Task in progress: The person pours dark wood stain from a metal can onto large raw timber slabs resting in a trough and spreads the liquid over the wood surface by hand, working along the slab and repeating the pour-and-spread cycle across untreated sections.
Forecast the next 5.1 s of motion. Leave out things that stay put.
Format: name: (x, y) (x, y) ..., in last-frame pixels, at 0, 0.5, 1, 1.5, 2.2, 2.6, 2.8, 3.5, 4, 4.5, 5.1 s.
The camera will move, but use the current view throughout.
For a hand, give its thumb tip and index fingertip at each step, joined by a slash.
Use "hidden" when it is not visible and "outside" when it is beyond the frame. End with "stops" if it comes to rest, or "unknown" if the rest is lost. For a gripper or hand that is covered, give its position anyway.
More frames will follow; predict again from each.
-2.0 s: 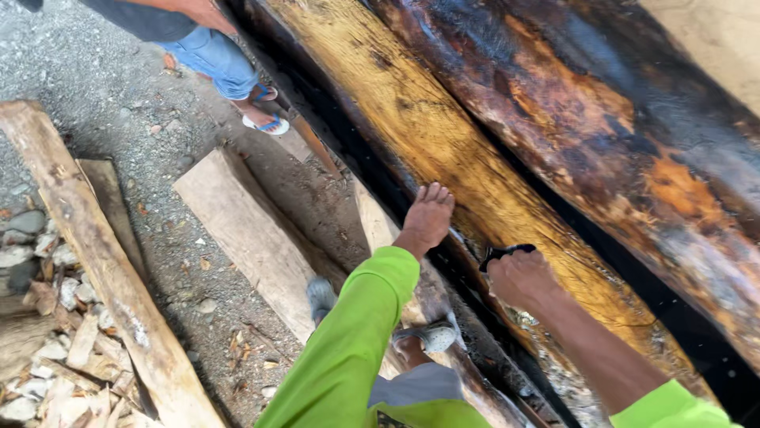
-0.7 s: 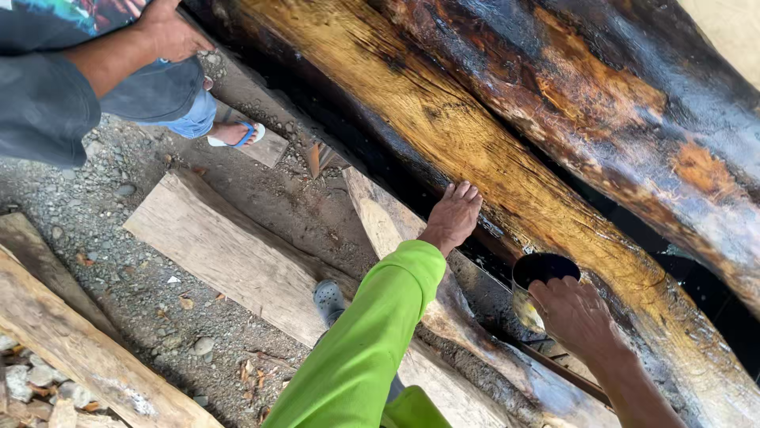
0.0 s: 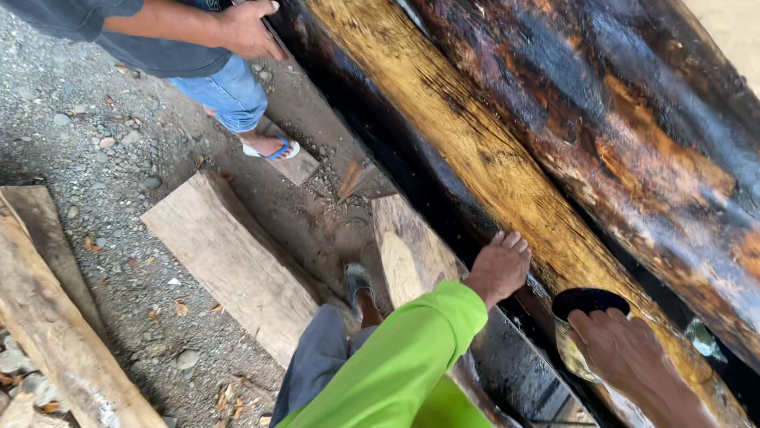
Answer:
metal can with blue interior: (587, 327) (574, 307) (574, 293) (532, 221) (573, 260) (533, 207) (570, 251) (556, 272) (584, 325) (524, 185) (508, 138)
left hand: (534, 258)/(538, 238) (504, 259)/(511, 240) (488, 219)/(490, 208) (481, 188)/(485, 178) (494, 220)/(498, 207) (467, 170)/(470, 162) (472, 196)/(469, 185) (494, 217)/(499, 206) (463, 182)/(468, 162) (420, 127)/(419, 110) (401, 105)/(402, 82)
right hand: (570, 334)/(577, 325) (557, 319)/(571, 315) (555, 306)/(565, 308) (530, 246)/(539, 256) (550, 266)/(564, 287) (518, 220)/(541, 241) (553, 249)/(570, 267) (537, 253)/(549, 264) (559, 290)/(569, 303) (509, 200)/(522, 196) (487, 166)/(498, 150)

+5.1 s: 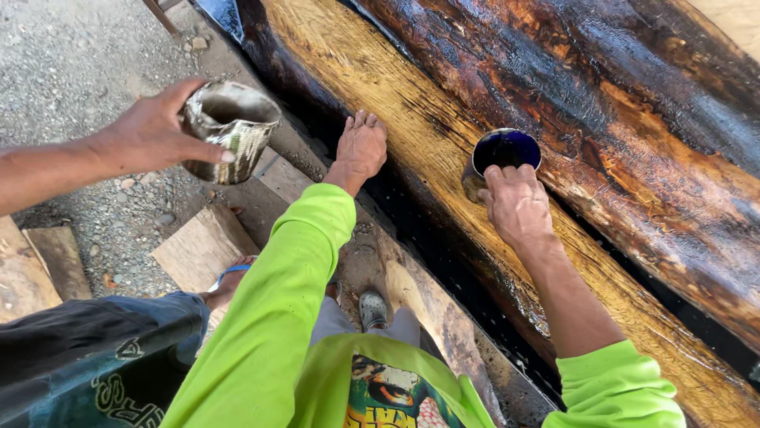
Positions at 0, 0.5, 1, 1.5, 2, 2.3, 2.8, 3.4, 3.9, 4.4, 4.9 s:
metal can with blue interior: (501, 163) (517, 186) (521, 188) (518, 191) (529, 220) (520, 222) (497, 188) (364, 80) outside outside outside
left hand: (387, 136)/(387, 113) (390, 143)/(391, 117) (388, 144)/(390, 125) (381, 146)/(381, 130) (387, 175)/(384, 158) (392, 168)/(393, 155) (376, 161)/(391, 144) (191, 45)/(200, 33) outside outside outside
right hand: (482, 193)/(491, 176) (483, 209)/(496, 204) (485, 208)/(499, 200) (493, 208)/(514, 200) (511, 219)/(536, 212) (496, 201)/(519, 193) (480, 184)/(502, 175) (355, 100)/(369, 97) outside outside outside

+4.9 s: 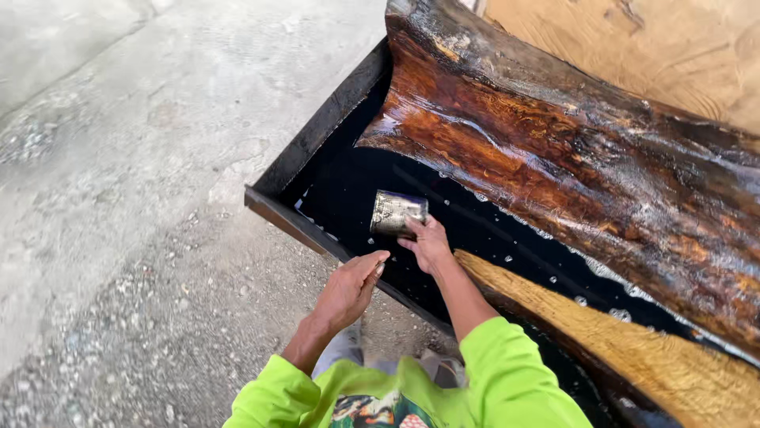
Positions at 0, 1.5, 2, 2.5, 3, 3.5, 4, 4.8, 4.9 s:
metal can with blue interior: (399, 214) (456, 265) (477, 294) (531, 323) (643, 408) (658, 418) (658, 418) (583, 334) (573, 318)
small dark scrap: hidden hidden hidden (563, 285) (499, 273) (447, 238) (158, 340) hidden hidden
left hand: (378, 276)/(385, 259) (439, 254)/(452, 243) (468, 295)/(473, 296) (551, 309)/(551, 299) (503, 272)/(519, 240) (447, 234)/(445, 228) (173, 300)/(154, 297) (544, 343)/(588, 322) (531, 327)/(558, 308)
right hand: (401, 206)/(400, 200) (434, 294)/(441, 287) (464, 328)/(464, 322) (510, 346)/(512, 341) (616, 422)/(631, 416) outside outside (570, 364)/(577, 362) (562, 345)/(571, 340)

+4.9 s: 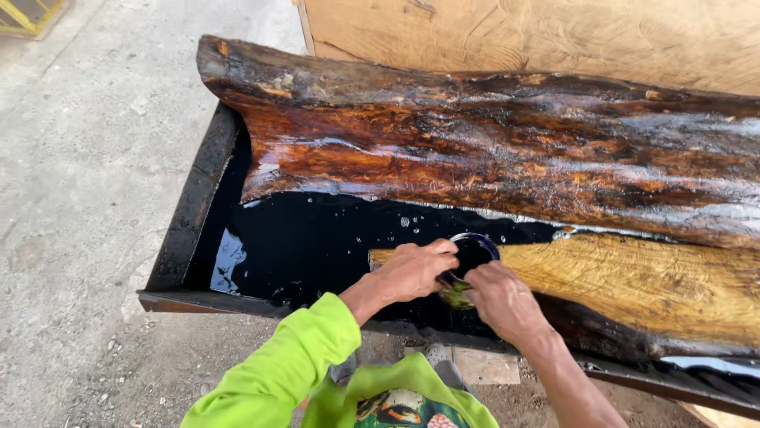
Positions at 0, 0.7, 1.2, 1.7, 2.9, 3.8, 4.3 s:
metal can with blue interior: (467, 267) (361, 200) (263, 106) (268, 101) (399, 97) (280, 94) (346, 95)
left hand: (441, 291)/(454, 265) (348, 226)/(344, 219) (263, 127)/(254, 116) (275, 116)/(259, 101) (399, 114)/(387, 99) (286, 104)/(276, 89) (346, 105)/(347, 91)
right hand: (469, 293)/(473, 285) (378, 243)/(383, 196) (431, 288)/(444, 259) (441, 235)/(450, 214) (445, 152)/(457, 100) (449, 150)/(459, 98) (451, 141)/(460, 98)

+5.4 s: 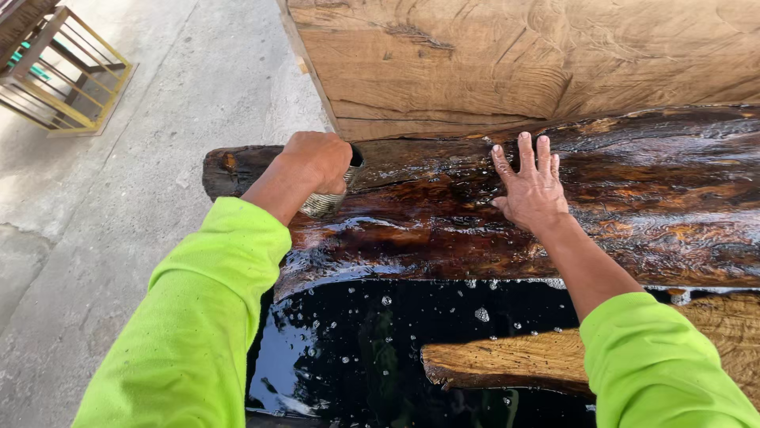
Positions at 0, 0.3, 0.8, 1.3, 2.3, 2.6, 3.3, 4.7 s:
metal can with blue interior: (329, 181) (340, 183) (398, 174) (298, 205) (216, 202) (185, 197) (177, 219) (615, 158)
left hand: (335, 188)/(331, 172) (345, 186)/(339, 171) (401, 188)/(403, 163) (313, 201)/(300, 183) (237, 197)/(214, 178) (210, 192)/(182, 177) (199, 209)/(179, 200) (636, 156)/(630, 126)
right hand: (492, 203)/(495, 147) (491, 205)/(494, 148) (494, 207)/(495, 149) (493, 205)/(496, 148) (495, 203)/(497, 147) (493, 203)/(496, 146) (493, 204)/(496, 145) (628, 190)/(654, 130)

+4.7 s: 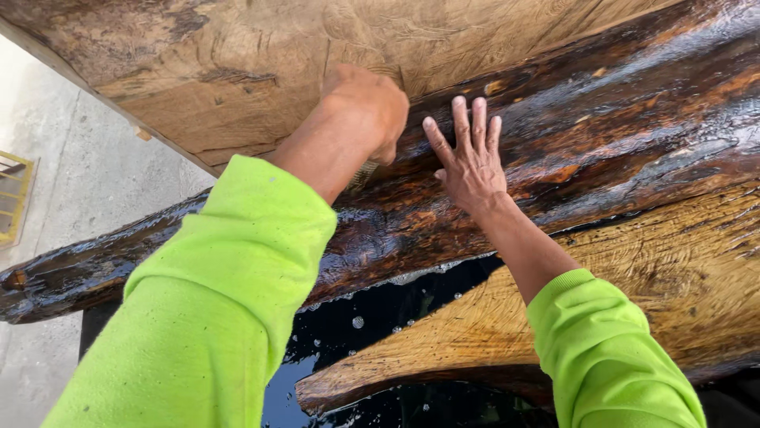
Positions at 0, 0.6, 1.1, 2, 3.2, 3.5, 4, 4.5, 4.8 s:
metal can with blue interior: (366, 164) (375, 161) (316, 237) (385, 287) (230, 403) (242, 395) (278, 388) (503, 356) (585, 357)
left hand: (378, 158)/(371, 130) (384, 161)/(369, 149) (331, 229)/(322, 210) (379, 308)/(369, 300) (247, 409)/(250, 410) (238, 417)/(241, 413) (278, 421)/(273, 412) (480, 389)/(473, 382) (564, 393)/(549, 379)
right hand: (435, 174)/(425, 116) (478, 205)/(484, 157) (492, 250)/(499, 209) (558, 275)/(566, 257) (501, 390)/(529, 355) (501, 388)/(530, 355) (553, 344)/(576, 308) (645, 294)/(677, 267) (651, 296)/(669, 266)

